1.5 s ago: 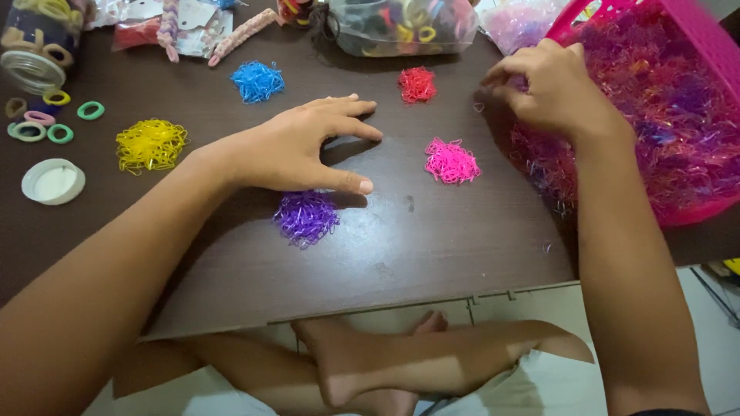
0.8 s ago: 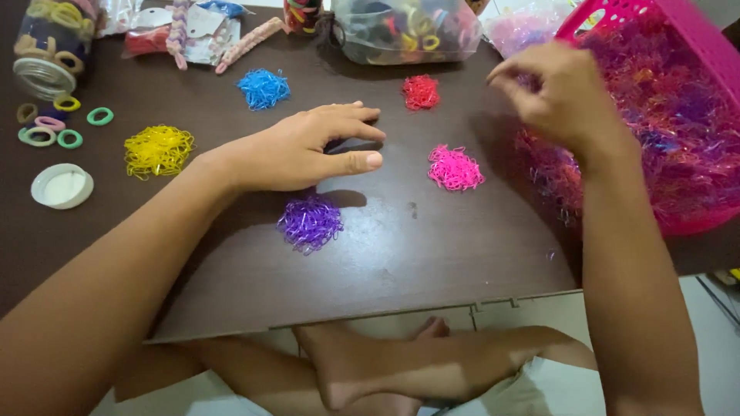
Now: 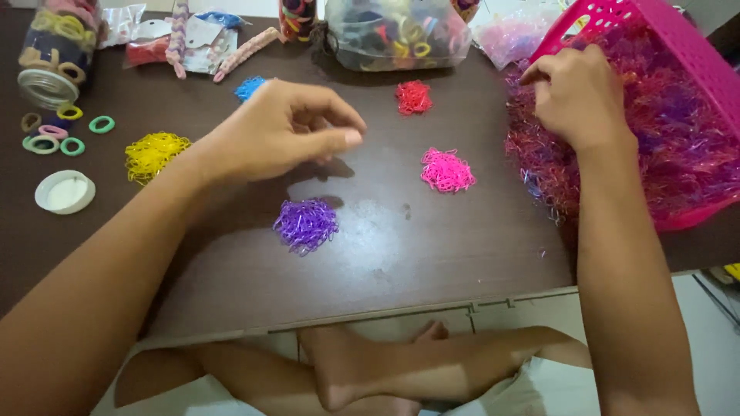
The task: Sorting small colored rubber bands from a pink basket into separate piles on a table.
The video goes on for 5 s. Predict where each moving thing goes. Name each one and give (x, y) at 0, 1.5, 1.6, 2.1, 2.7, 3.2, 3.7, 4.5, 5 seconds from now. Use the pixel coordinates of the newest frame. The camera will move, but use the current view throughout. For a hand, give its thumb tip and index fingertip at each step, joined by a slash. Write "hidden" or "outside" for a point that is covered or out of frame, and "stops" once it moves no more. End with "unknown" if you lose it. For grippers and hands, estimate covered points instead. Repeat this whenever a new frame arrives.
left hand: (357, 138)/(362, 138) (372, 167)/(375, 160) (371, 168)/(375, 160) (372, 168)/(376, 161) stops
right hand: (541, 78)/(524, 79) (519, 89)/(530, 82) (517, 92)/(530, 83) (529, 84)/(524, 80) (533, 83)/(517, 77) (530, 89)/(521, 92) (525, 89)/(518, 90) (524, 93)/(518, 90) (525, 102)/(518, 88)

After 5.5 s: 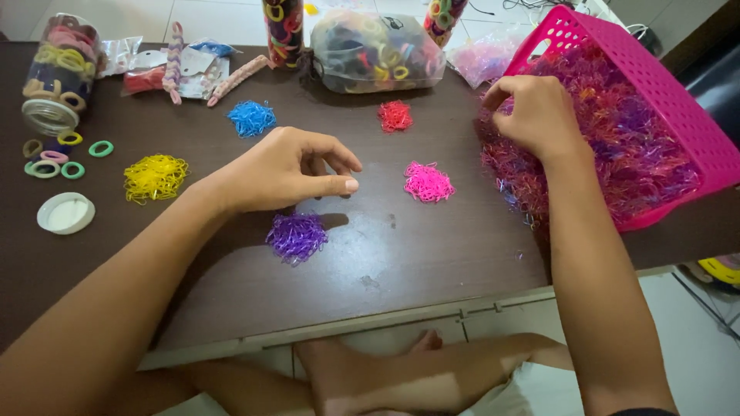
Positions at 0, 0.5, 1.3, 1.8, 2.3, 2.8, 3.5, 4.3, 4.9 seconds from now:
small purple rubber band: hidden (422, 130) (340, 197) (314, 228) hidden hidden hidden hidden hidden
small yellow rubber band: hidden hidden hidden hidden hidden hidden (359, 166) (163, 162) hidden
left hand: (354, 189)/(361, 177) (351, 176)/(358, 158) (338, 195)/(330, 195) (306, 230)/(303, 229) (315, 226)/(312, 223) (319, 216)/(322, 204) (358, 173)/(352, 170) (160, 152)/(115, 167) (206, 154)/(173, 159)
right hand: (500, 113)/(485, 103) (428, 130)/(423, 129) (443, 95)/(441, 93) (487, 119)/(492, 110) (484, 118)/(493, 113) (494, 96)/(489, 97) (363, 164)/(361, 161) (490, 113)/(488, 108) (490, 111)/(488, 107)

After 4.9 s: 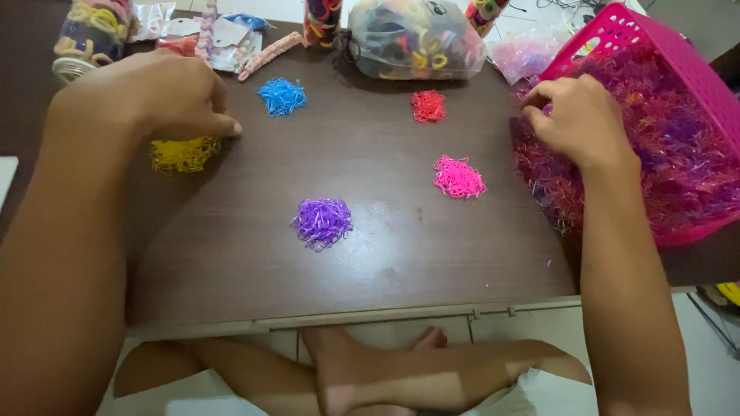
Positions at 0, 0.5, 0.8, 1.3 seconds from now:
left hand: (238, 127)/(203, 131) (348, 133)/(319, 127) (372, 168)/(341, 162) (369, 169)/(335, 168)
right hand: (530, 108)/(528, 103) (555, 105)/(542, 101) (533, 98)/(534, 93) (522, 101)/(526, 89)

